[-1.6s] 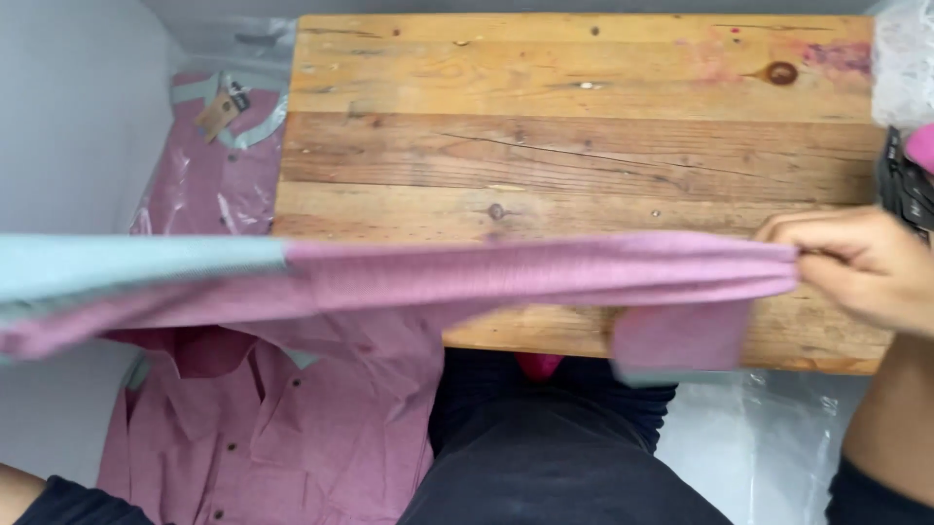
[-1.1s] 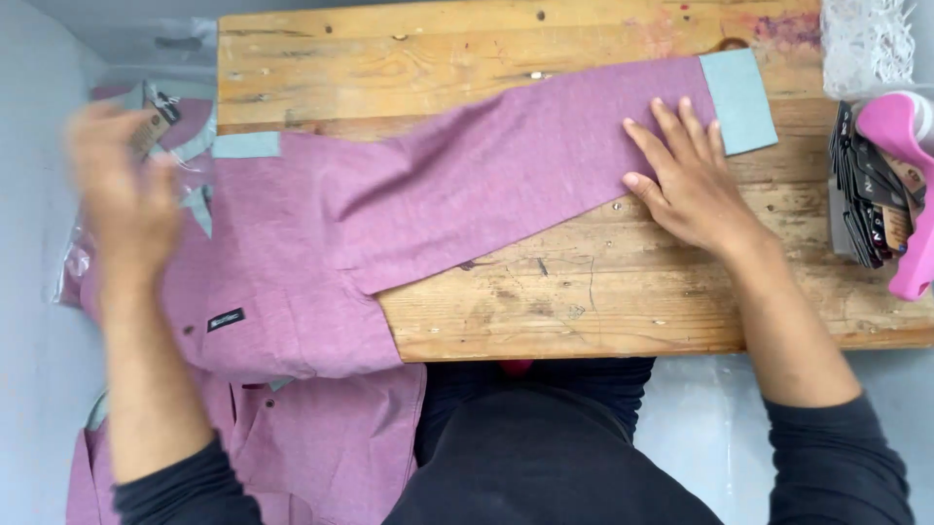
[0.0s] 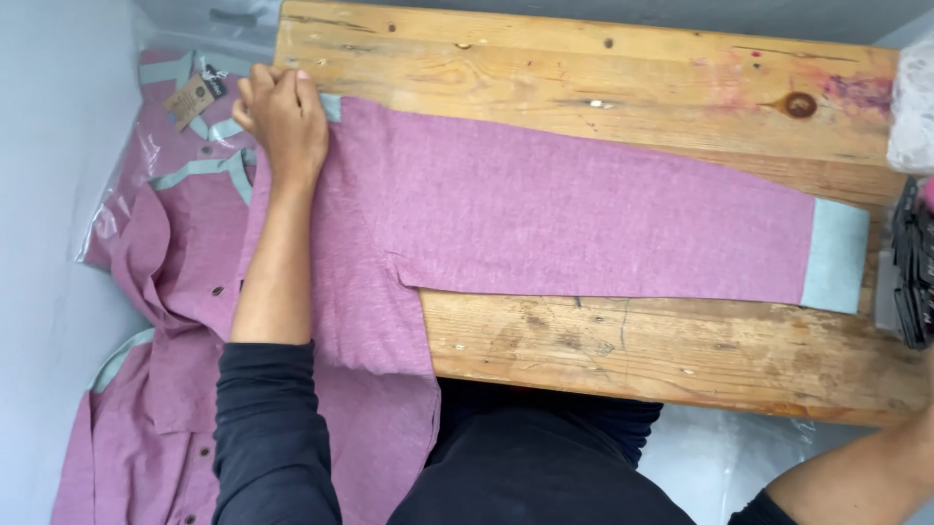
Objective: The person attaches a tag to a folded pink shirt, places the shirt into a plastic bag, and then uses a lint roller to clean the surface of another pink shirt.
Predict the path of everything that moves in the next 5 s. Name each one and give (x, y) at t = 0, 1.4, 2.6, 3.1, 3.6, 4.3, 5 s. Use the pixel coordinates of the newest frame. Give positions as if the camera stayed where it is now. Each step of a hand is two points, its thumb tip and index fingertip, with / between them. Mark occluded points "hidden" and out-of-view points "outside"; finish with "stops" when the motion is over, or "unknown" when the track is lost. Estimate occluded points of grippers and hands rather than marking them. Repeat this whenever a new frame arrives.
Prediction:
pink long-sleeved shirt with mint trim: (379, 226) (380, 230) (383, 230) (362, 239) (379, 236) (381, 226) (382, 224)
pink lint roller: (928, 193) (437, 148) (781, 258) (446, 218) (624, 213) (795, 207) (683, 173)
left hand: (297, 78)/(311, 100) (320, 77)/(309, 86) stops
right hand: (914, 226)/(899, 213) (452, 150)/(453, 161) (835, 268)/(825, 271) (480, 219)/(478, 222) unknown

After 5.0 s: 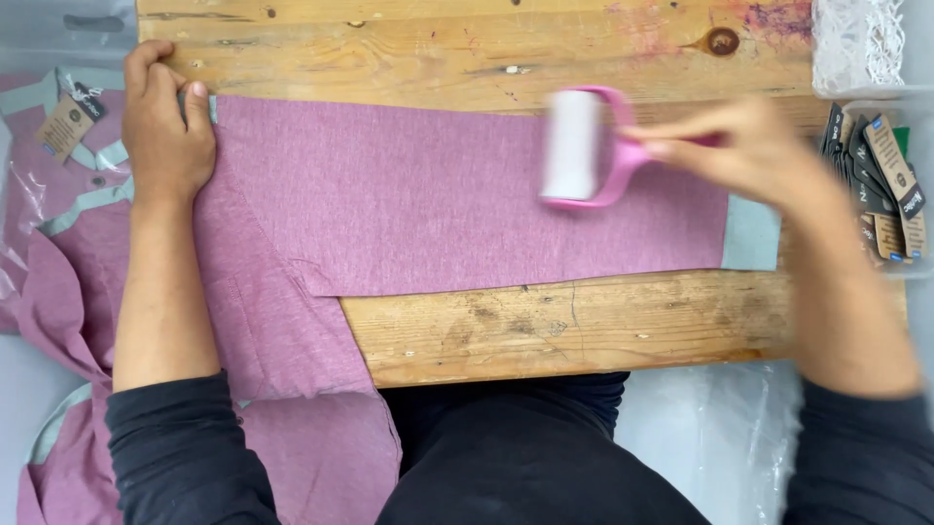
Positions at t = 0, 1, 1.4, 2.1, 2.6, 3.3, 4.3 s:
pink long-sleeved shirt with mint trim: (306, 241) (300, 249) (299, 244) (303, 246) (303, 243) (285, 263) (304, 243)
pink lint roller: (598, 149) (571, 171) (431, 223) (692, 173) (422, 149) (312, 218) (352, 217)
left hand: (195, 89)/(187, 101) (211, 90)/(188, 102) (209, 87)/(191, 102) (187, 79)/(190, 94) (214, 88)/(188, 102) (213, 83)/(190, 102) (203, 77)/(193, 91)
right hand: (651, 161)/(633, 142) (641, 179)/(624, 152) (510, 213)/(474, 193) (752, 183)/(712, 151) (479, 157)/(464, 135) (381, 203)/(357, 183) (437, 203)/(413, 183)

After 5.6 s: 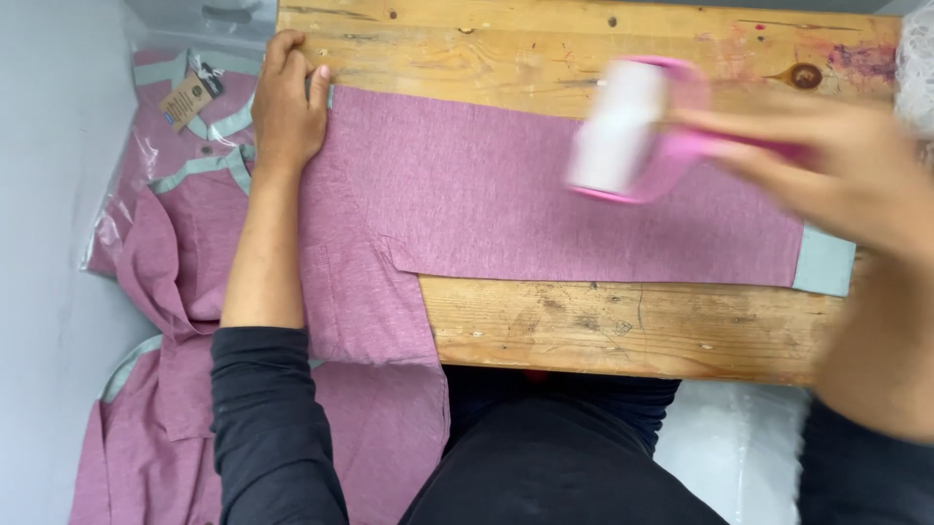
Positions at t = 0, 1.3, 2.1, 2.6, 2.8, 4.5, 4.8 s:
pink long-sleeved shirt with mint trim: (382, 226) (432, 301) (539, 341) (506, 387) (489, 364) (687, 304) (681, 288)
pink lint roller: (649, 134) hidden hidden outside stops
left hand: (323, 66)/(314, 80) (328, 269)/(331, 275) (300, 263)/(274, 232) (625, 438)/(610, 415) (647, 432)/(652, 403) (274, 178)/(240, 133) (261, 174)/(241, 130)

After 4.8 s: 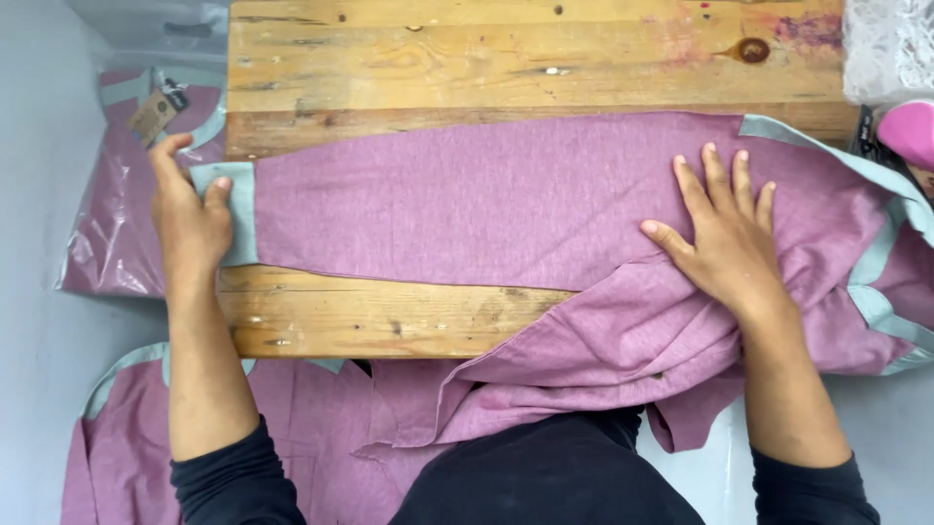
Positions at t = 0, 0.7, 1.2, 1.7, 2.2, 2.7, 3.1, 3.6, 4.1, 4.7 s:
pink long-sleeved shirt with mint trim: (635, 270) (638, 257) (628, 299) (639, 267) (627, 269) (629, 266) (645, 271) (634, 270) (640, 270) (640, 255)
pink lint roller: (912, 139) (572, 183) (336, 213) (609, 154) (474, 163) (417, 153) (509, 144) (424, 135) (630, 195) (319, 228)
left hand: (216, 185)/(191, 142) (213, 174)/(210, 189) (201, 172)/(200, 183) (197, 170)/(198, 187) (206, 168)/(198, 189) (202, 165)/(195, 182) (198, 163)/(187, 183) (186, 177)/(188, 183) (181, 172)/(182, 173) (187, 172)/(185, 163)
right hand: (645, 225)/(678, 159) (583, 5)/outside (387, 217)/(388, 208) (668, 159)/(655, 135) (525, 164)/(514, 147) (477, 144)/(462, 128) (556, 144)/(541, 128) (488, 147)/(465, 118) (698, 207)/(663, 177) (380, 239)/(351, 221)

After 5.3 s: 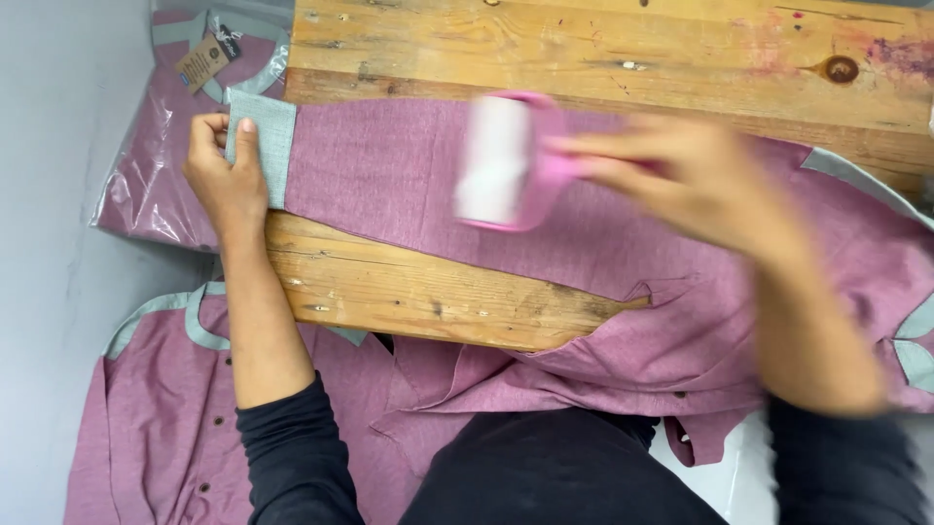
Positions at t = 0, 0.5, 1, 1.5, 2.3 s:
pink lint roller: (522, 160) (603, 163) (659, 146) (751, 160) (624, 199)
right hand: (590, 180)/(556, 163) (664, 175)/(642, 153) (716, 153)/(701, 136) (816, 164)/(813, 136) (691, 220)/(662, 188)

